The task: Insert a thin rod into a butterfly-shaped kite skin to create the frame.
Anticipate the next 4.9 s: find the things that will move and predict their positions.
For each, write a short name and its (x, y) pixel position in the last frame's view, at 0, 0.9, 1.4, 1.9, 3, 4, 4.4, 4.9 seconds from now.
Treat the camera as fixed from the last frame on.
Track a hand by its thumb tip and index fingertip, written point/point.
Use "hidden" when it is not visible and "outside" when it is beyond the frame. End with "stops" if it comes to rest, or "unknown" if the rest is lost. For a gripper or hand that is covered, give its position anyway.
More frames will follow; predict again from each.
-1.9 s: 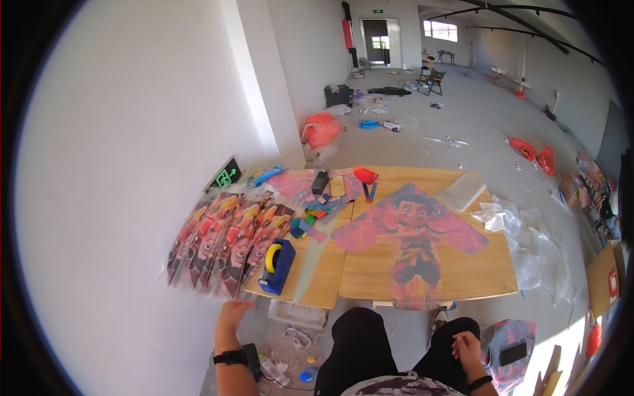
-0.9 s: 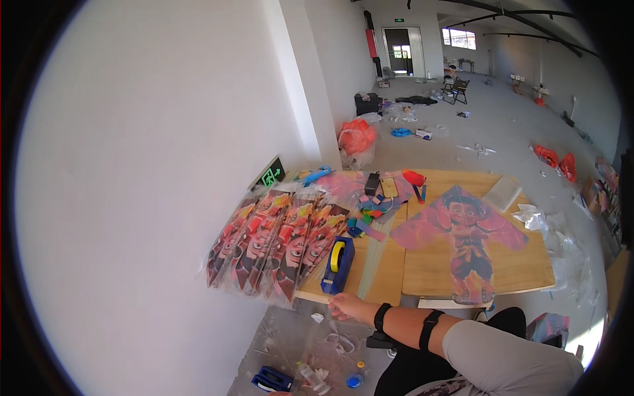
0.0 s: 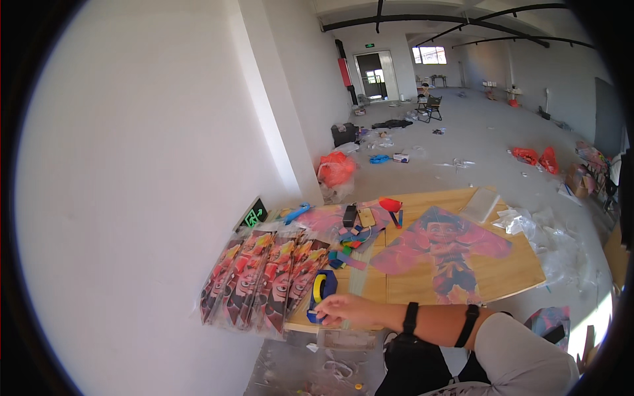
strip of clear tape: (293, 351) (488, 274) (518, 255) (488, 260) (470, 250) (454, 228) (443, 240) (440, 241)
left hand: outside (444, 309)/(442, 297) (516, 267)/(519, 253) (503, 245)/(507, 235) (468, 171)/(464, 165) (439, 180)/(436, 180) (430, 203)/(426, 204) (427, 204)/(423, 205)
right hand: (326, 308)/(320, 311) (549, 244)/(542, 239) (529, 270)/(522, 261) (493, 272)/(473, 273) (472, 334)/(467, 329) (467, 296)/(468, 292) (461, 276)/(452, 274) (464, 267)/(451, 266)

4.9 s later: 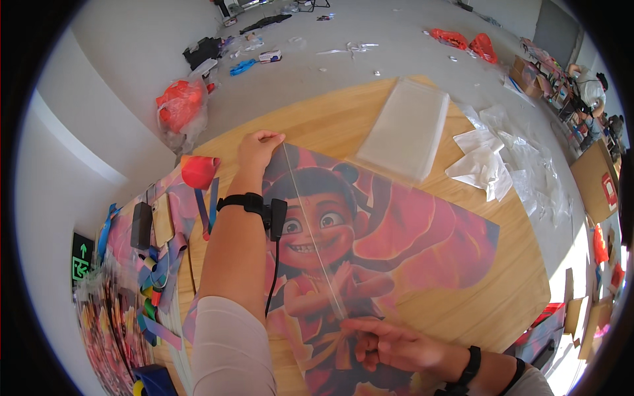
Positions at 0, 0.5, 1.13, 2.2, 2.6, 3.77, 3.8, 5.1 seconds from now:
left hand: (282, 135)/(277, 137) (282, 136)/(277, 137) (278, 133)/(264, 129) (248, 156)/(248, 154) (325, 339)/(326, 327) (345, 311)/(335, 296) (345, 311)/(335, 296) (341, 313)/(337, 308)
right hand: (381, 346)/(347, 325) (376, 352)/(344, 326) (373, 355)/(341, 326) (376, 341)/(359, 339) (372, 327)/(357, 323) (405, 304)/(361, 303) (405, 305)/(360, 303) (392, 319)/(352, 300)

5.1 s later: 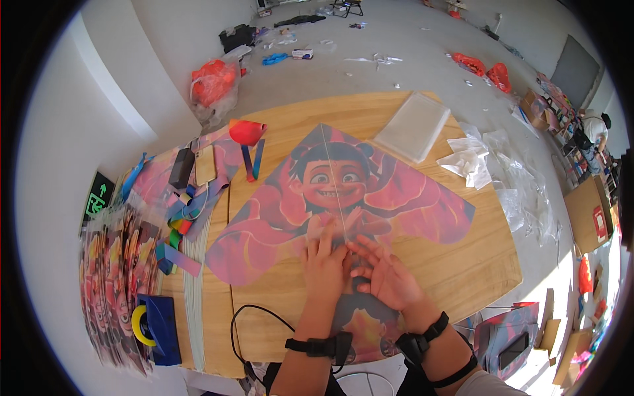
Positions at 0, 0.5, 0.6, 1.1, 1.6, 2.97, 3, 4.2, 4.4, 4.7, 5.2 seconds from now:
left hand: (346, 255)/(344, 249) (346, 255)/(344, 253) (346, 255)/(343, 253) (343, 256)/(341, 251) (343, 257)/(340, 254) (339, 256)/(337, 251) (339, 256)/(337, 251) (337, 256)/(336, 251) (336, 256)/(337, 251) (335, 255)/(337, 250) (329, 245)/(338, 231)
right hand: (389, 248)/(359, 239) (388, 248)/(359, 239) (387, 247)/(360, 237) (384, 245)/(354, 239) (379, 245)/(353, 240) (374, 245)/(350, 242) (374, 245)/(350, 242) (372, 246)/(348, 241) stops

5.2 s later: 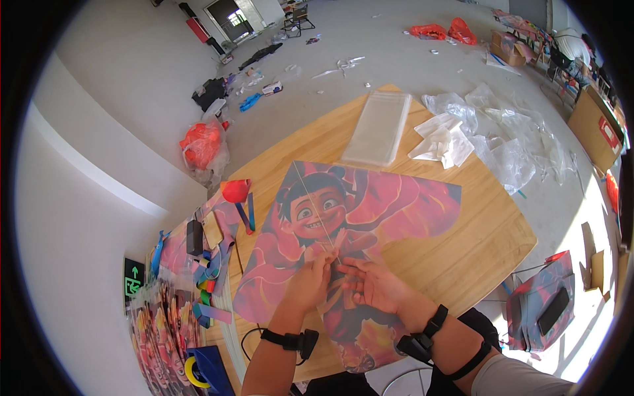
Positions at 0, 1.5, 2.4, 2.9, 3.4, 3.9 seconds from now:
left hand: (329, 268)/(333, 254) (339, 272)/(334, 252) (333, 259)/(331, 255) (330, 254)/(325, 250) (331, 263)/(330, 256) (336, 269)/(334, 261)
right hand: (359, 262)/(345, 261) (367, 263)/(357, 265) (358, 292)/(347, 269) (352, 295)/(347, 270) stops

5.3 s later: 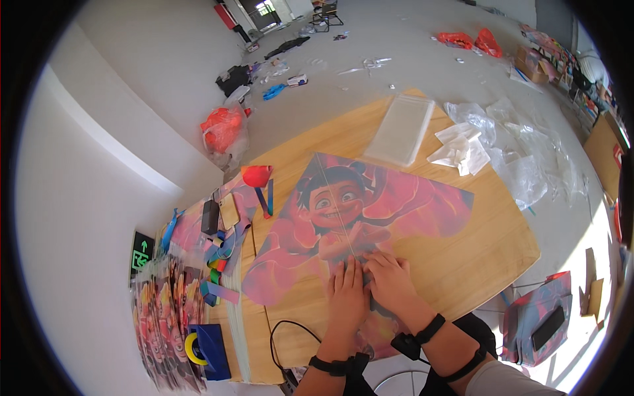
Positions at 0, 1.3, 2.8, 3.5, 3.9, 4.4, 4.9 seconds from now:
left hand: (367, 286)/(359, 264) (396, 281)/(374, 261) (396, 285)/(373, 262) (395, 285)/(371, 261) (394, 285)/(374, 264) (381, 284)/(376, 265) (366, 281)/(367, 274)
right hand: (374, 278)/(369, 268) (360, 236)/(356, 216) (335, 168)/(334, 154) (338, 191)/(341, 175) (344, 205)/(344, 185) (352, 222)/(349, 201) (365, 259)/(359, 234)

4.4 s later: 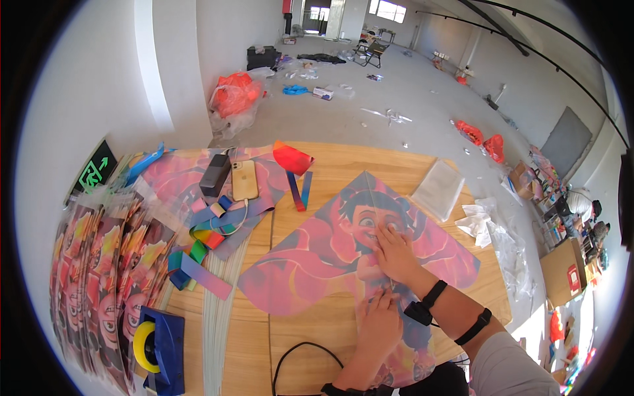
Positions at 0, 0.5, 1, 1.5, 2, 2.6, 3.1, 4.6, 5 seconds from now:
cartoon-printed kite skin: (374, 262) (374, 262) (374, 262) (374, 262) (374, 262) (374, 262) (374, 262) (460, 280) (461, 285)
left hand: (396, 316)/(395, 297) (387, 310)/(386, 303) (389, 313)/(391, 295) (389, 318)/(393, 297) (373, 305)/(378, 296) (381, 311)/(383, 289) (375, 318)/(370, 292) (418, 332)/(442, 312) (419, 331)/(451, 309)
right hand: (377, 249)/(379, 229) (385, 289)/(387, 263) (404, 287)/(395, 270) (384, 238)/(380, 219) (395, 293)/(389, 270) (436, 384)/(429, 375) (448, 380)/(444, 379) (441, 374)/(434, 374) (439, 372)/(430, 370)

